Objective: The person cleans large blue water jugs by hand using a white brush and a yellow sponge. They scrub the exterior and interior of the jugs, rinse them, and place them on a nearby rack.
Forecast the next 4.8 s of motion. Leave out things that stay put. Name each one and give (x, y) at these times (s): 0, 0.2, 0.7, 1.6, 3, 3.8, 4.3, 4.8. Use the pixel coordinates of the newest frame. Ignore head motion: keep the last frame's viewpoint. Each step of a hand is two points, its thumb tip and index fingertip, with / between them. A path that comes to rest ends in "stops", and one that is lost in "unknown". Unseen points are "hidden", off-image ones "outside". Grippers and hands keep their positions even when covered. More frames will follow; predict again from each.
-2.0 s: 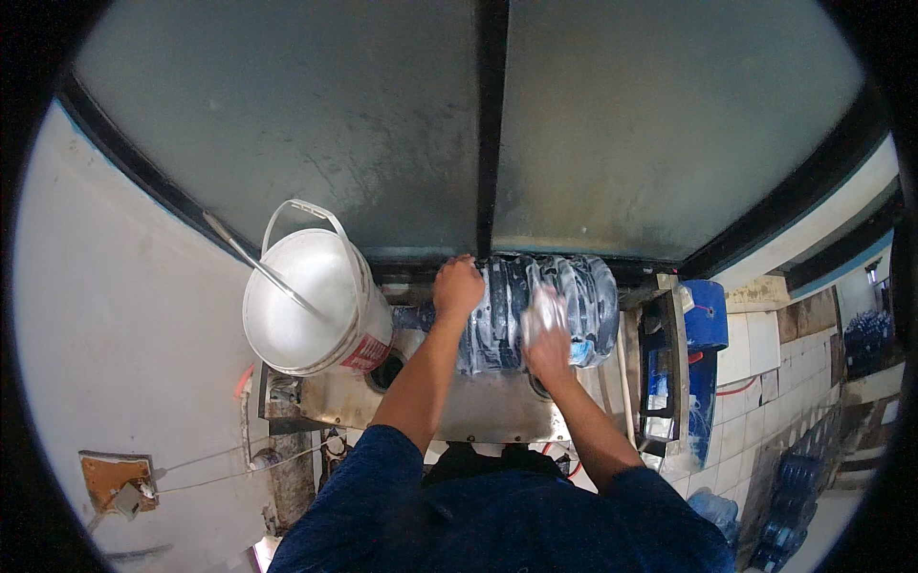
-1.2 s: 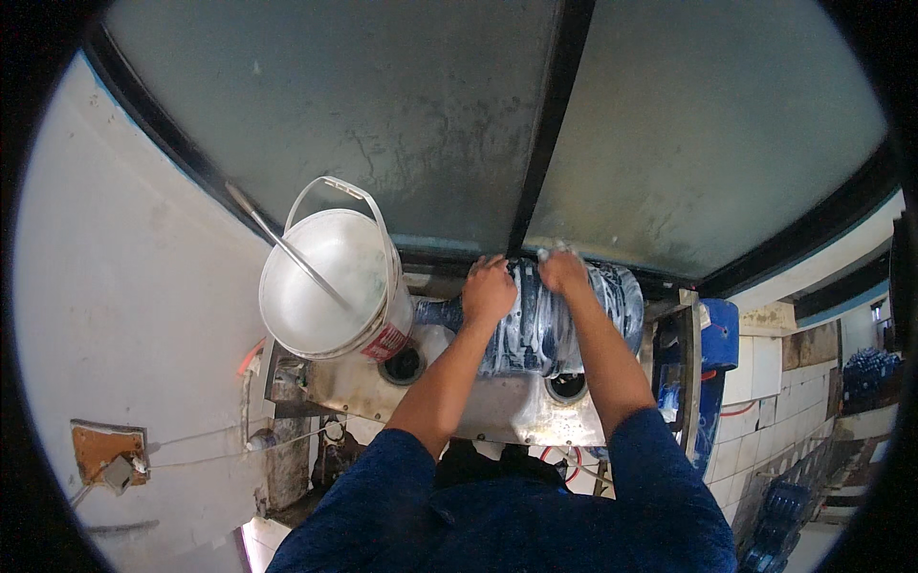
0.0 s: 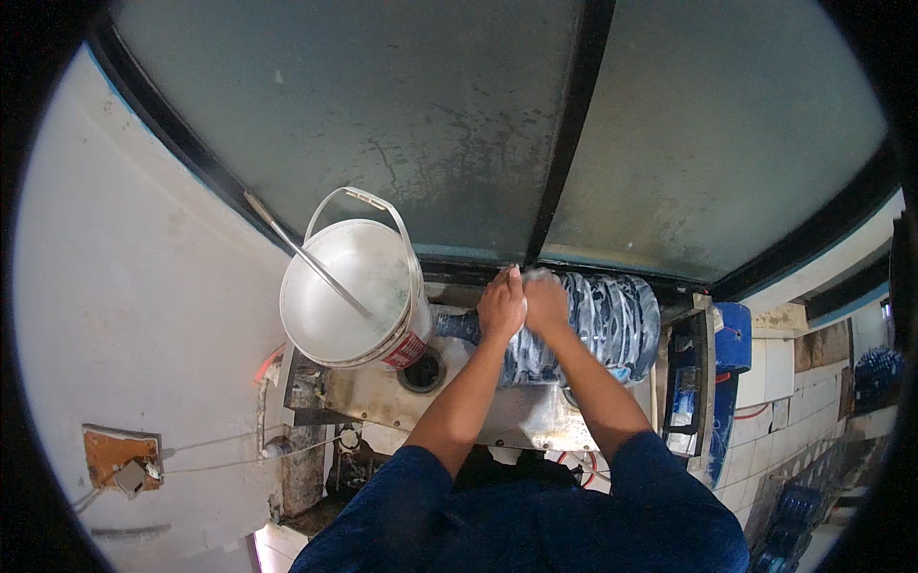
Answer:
large blue water jug: (564, 328) (566, 337) (568, 339) (566, 337) (569, 331) (563, 341) (572, 346) (564, 335)
soapy yellow sponge: (539, 279) (545, 316) (575, 328) (541, 291) (626, 392) (639, 312) (663, 344) (624, 399)
left hand: (515, 272)/(514, 275) (520, 297)/(518, 282) (522, 301)/(514, 284) (517, 301)/(512, 283) (523, 284)/(512, 267) (521, 314)/(505, 291) (529, 375)/(513, 347) (533, 284)/(517, 264)
right hand: (522, 298)/(529, 283) (522, 338)/(528, 307) (556, 341)/(559, 309) (539, 285)/(556, 289) (619, 380)/(629, 362) (622, 315)/(633, 302) (644, 334)/(666, 328) (614, 382)/(646, 367)

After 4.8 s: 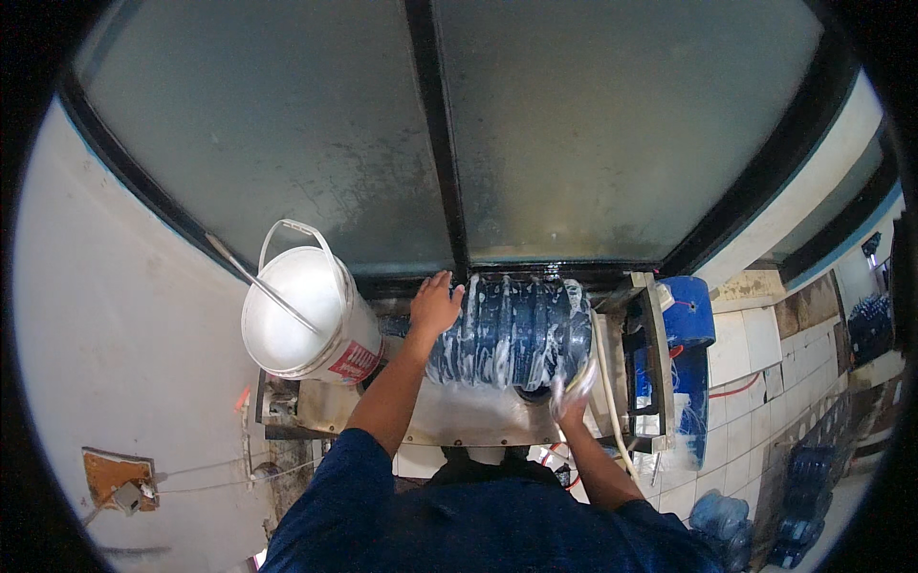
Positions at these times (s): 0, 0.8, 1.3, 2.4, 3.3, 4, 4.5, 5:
soapy yellow sponge: (574, 387) (553, 277) (530, 289) (504, 271) (472, 346) (563, 275) (563, 380) (536, 286)
left hand: (461, 287)/(447, 272) (462, 284)/(452, 273) (462, 287)/(452, 275) (455, 272)/(457, 277) (450, 277)/(447, 273) (463, 348)/(440, 325) (457, 311)/(430, 287) (453, 297)/(434, 280)
right hand: (561, 371)/(592, 352) (545, 281)/(558, 275) (512, 290)/(526, 279) (489, 274)/(502, 266) (466, 350)/(465, 319) (554, 283)/(574, 278) (553, 372)/(568, 351) (532, 295)/(545, 288)

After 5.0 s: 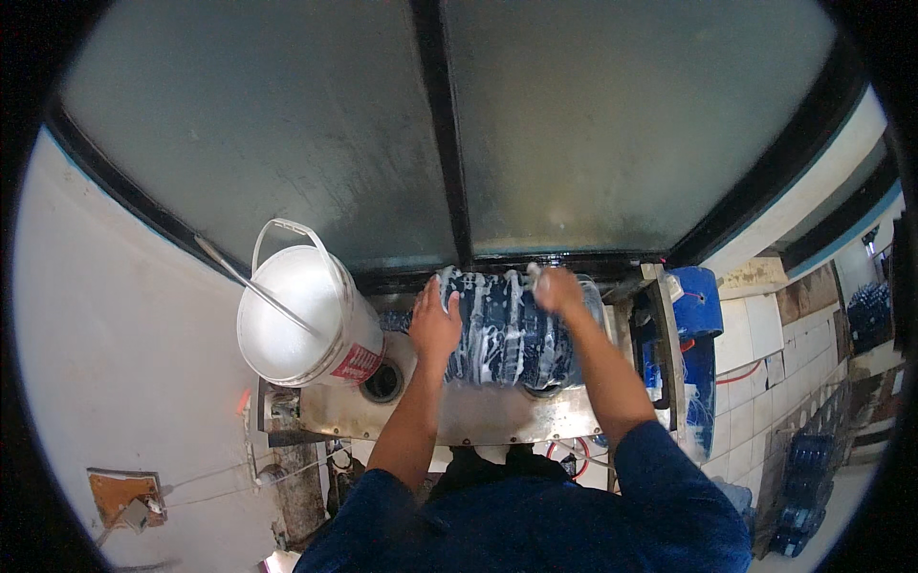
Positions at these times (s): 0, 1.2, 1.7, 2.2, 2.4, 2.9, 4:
soapy yellow sponge: (542, 278) (487, 326) (464, 302) (529, 275) (544, 314) (563, 266) (595, 315)
left hand: (457, 294)/(435, 276) (445, 300)/(439, 283) (444, 309)/(437, 291) (461, 309)/(436, 287) (456, 308)/(433, 287) (456, 340)/(431, 319) (450, 298)/(431, 283)
right hand: (538, 288)/(551, 279) (474, 334)/(484, 304) (458, 313)/(472, 302) (533, 277)/(545, 275) (525, 326)/(535, 299) (554, 264)/(571, 266) (561, 313)/(591, 290)

